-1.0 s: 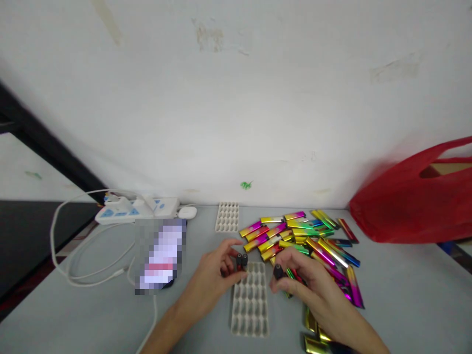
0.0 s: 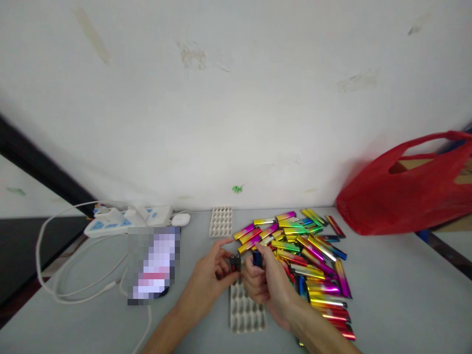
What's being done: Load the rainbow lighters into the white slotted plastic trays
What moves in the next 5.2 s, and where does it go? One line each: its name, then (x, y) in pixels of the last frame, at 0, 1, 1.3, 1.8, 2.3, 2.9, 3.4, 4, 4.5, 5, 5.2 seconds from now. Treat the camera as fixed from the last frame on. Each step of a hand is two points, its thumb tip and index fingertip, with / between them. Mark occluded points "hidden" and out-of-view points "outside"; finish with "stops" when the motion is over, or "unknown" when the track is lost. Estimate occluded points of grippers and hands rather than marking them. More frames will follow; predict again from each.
blue and gold lighter: (257, 262) (257, 265) (259, 265) (257, 263) (252, 255) (246, 261) stops
blue and gold lighter: (306, 339) (306, 339) (306, 339) (306, 339) (306, 339) (306, 339) (306, 339) (299, 332) (273, 234) (270, 251) (269, 253)
left hand: (237, 275)/(236, 243) (238, 274)/(234, 241) (239, 274)/(235, 241) (238, 274)/(235, 241) (240, 274)/(237, 245) (241, 273)/(238, 246) (240, 274)/(240, 251) (242, 273)/(240, 253) (242, 274)/(240, 254) (242, 276)/(242, 256) (241, 279)/(248, 258)
right hand: (251, 244)/(259, 273) (252, 246)/(260, 278) (253, 249)/(261, 278) (254, 244)/(254, 274) (250, 250)/(247, 254) (244, 263)/(241, 263) (252, 290)/(249, 252) (296, 340)/(297, 333) (273, 224)/(275, 235) (265, 248)/(262, 247) (265, 246)/(261, 248)

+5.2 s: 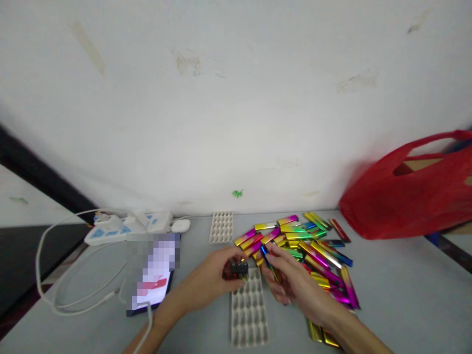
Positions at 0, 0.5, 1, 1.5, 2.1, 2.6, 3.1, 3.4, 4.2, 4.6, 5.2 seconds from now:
blue and gold lighter: (269, 263) (267, 268) (273, 269) (276, 270) (272, 276) (271, 277) (270, 275) (272, 276) (266, 273) (262, 272) (256, 269)
right hand: (265, 254)/(262, 255) (267, 252)/(260, 270) (271, 248)/(276, 283) (271, 251)/(281, 285) (266, 259)/(275, 290) (265, 258)/(274, 292) (265, 258)/(275, 290) (266, 260)/(274, 291) (266, 254)/(254, 268) (258, 264)/(253, 265) (252, 272)/(248, 265)

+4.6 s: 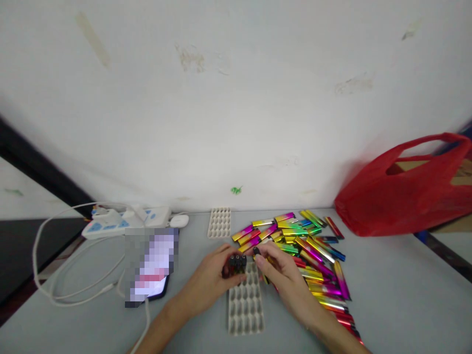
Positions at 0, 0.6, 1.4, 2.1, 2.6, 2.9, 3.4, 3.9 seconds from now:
blue and gold lighter: (260, 264) (253, 261) (251, 262) stops
red and gold lighter: hidden hidden hidden (272, 265) (265, 274) (268, 268) (275, 236) (270, 256)
right hand: (256, 257)/(251, 258) (250, 264)/(245, 258) (254, 271)/(243, 257) (270, 259)/(269, 259) (268, 272)/(265, 267) (268, 269)/(265, 265) (277, 233)/(270, 230) (262, 261)/(262, 256)

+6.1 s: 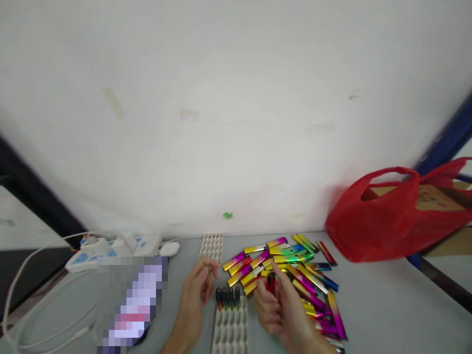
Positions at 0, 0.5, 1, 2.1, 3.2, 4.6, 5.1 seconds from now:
red and gold lighter: (271, 284) (270, 282) (270, 285) (261, 300) (264, 297) (263, 301) (256, 312)
white slotted plastic tray: (230, 332) (230, 334) (232, 337) (235, 343) (236, 341) stops
left hand: (211, 260)/(217, 270) (241, 332)/(238, 287) (239, 331)/(237, 297) (235, 322)/(233, 294) (237, 320)/(234, 294) (238, 321)/(236, 291) (246, 309)/(246, 303)
right hand: (272, 263)/(274, 299) (269, 262)/(274, 300) (265, 266)/(274, 301) (255, 277)/(265, 316) (257, 277)/(266, 316) (258, 278)/(271, 320) (254, 285)/(271, 338)

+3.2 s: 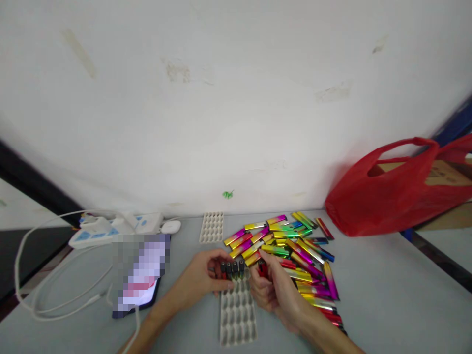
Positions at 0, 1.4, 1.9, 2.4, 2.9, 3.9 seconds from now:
red and gold lighter: (263, 269) (263, 273) (257, 282) (255, 285) (254, 289) (253, 280)
left hand: (238, 289)/(234, 267) (239, 290)/(236, 265) (246, 280)/(247, 274) (252, 288)/(255, 288) (255, 290)/(253, 301) (257, 287)/(256, 299)
right hand: (257, 252)/(266, 285) (258, 253)/(271, 288) (255, 259)/(270, 303) (253, 261)/(266, 305) (250, 261)/(264, 312) (252, 262)/(252, 298)

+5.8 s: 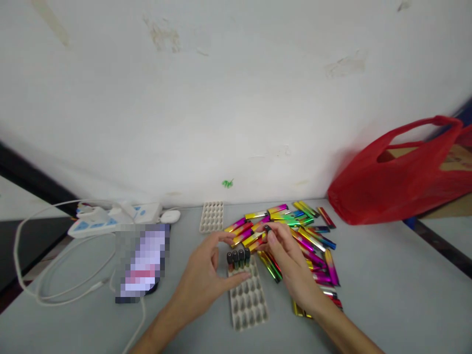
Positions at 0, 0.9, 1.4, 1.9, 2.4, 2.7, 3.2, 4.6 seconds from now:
red and gold lighter: (265, 235) (257, 249) (254, 254) stops
green and gold lighter: (270, 266) (270, 266) (270, 266) (270, 266) (270, 266) (263, 267) (271, 239) (270, 250)
left hand: (248, 272)/(234, 242) (242, 271)/(239, 258) (240, 270)/(236, 259) (241, 270)/(237, 259) stops
right hand: (269, 234)/(260, 229) (253, 248)/(254, 252) (250, 258)/(250, 253) (251, 261)/(246, 252) (268, 257)/(269, 259) (264, 265)/(263, 262) (267, 236)/(270, 239) (270, 231)/(276, 267)

